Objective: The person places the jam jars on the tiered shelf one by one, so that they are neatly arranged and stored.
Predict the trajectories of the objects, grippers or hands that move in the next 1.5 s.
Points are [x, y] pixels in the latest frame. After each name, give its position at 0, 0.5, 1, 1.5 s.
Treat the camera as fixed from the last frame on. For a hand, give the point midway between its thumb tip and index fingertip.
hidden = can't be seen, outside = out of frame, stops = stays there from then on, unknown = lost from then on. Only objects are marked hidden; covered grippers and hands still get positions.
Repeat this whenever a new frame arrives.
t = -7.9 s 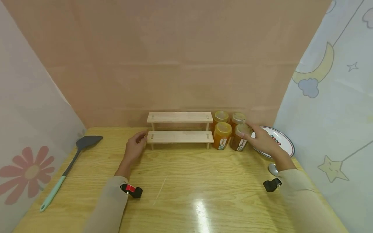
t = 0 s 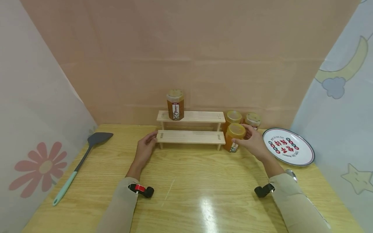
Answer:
orange jam jar: [234, 138] [236, 135] [240, 128] [233, 119]
right hand: [240, 132] [244, 128] [247, 121] [239, 109]

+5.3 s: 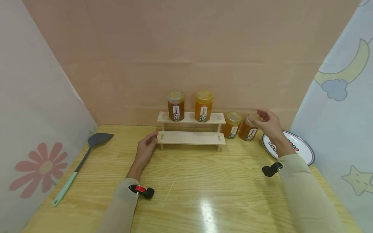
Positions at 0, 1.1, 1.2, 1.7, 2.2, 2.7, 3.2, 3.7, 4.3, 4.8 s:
dark amber jam jar: [249, 129] [250, 128] [250, 128] [256, 127] [256, 130] [238, 134] [210, 133] [197, 131] [196, 131] [186, 131]
right hand: [259, 113] [257, 120] [257, 120] [264, 118] [264, 121] [243, 126] [213, 127] [199, 124] [204, 126] [193, 126]

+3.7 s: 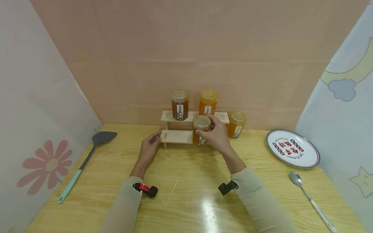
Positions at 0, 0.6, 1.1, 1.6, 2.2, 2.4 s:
dark amber jam jar: [201, 131] [200, 130] [190, 130] [182, 129] [179, 127] [179, 127]
right hand: [203, 123] [208, 125] [197, 126] [189, 124] [185, 123] [186, 123]

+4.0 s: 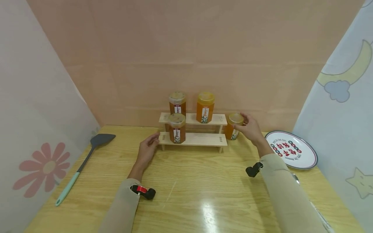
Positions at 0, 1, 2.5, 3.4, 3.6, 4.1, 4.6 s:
orange jam jar: [234, 127] [236, 126] [240, 129] [216, 135] [213, 136] [208, 134] [208, 133]
right hand: [240, 119] [242, 118] [246, 120] [221, 128] [216, 128] [212, 127] [217, 125]

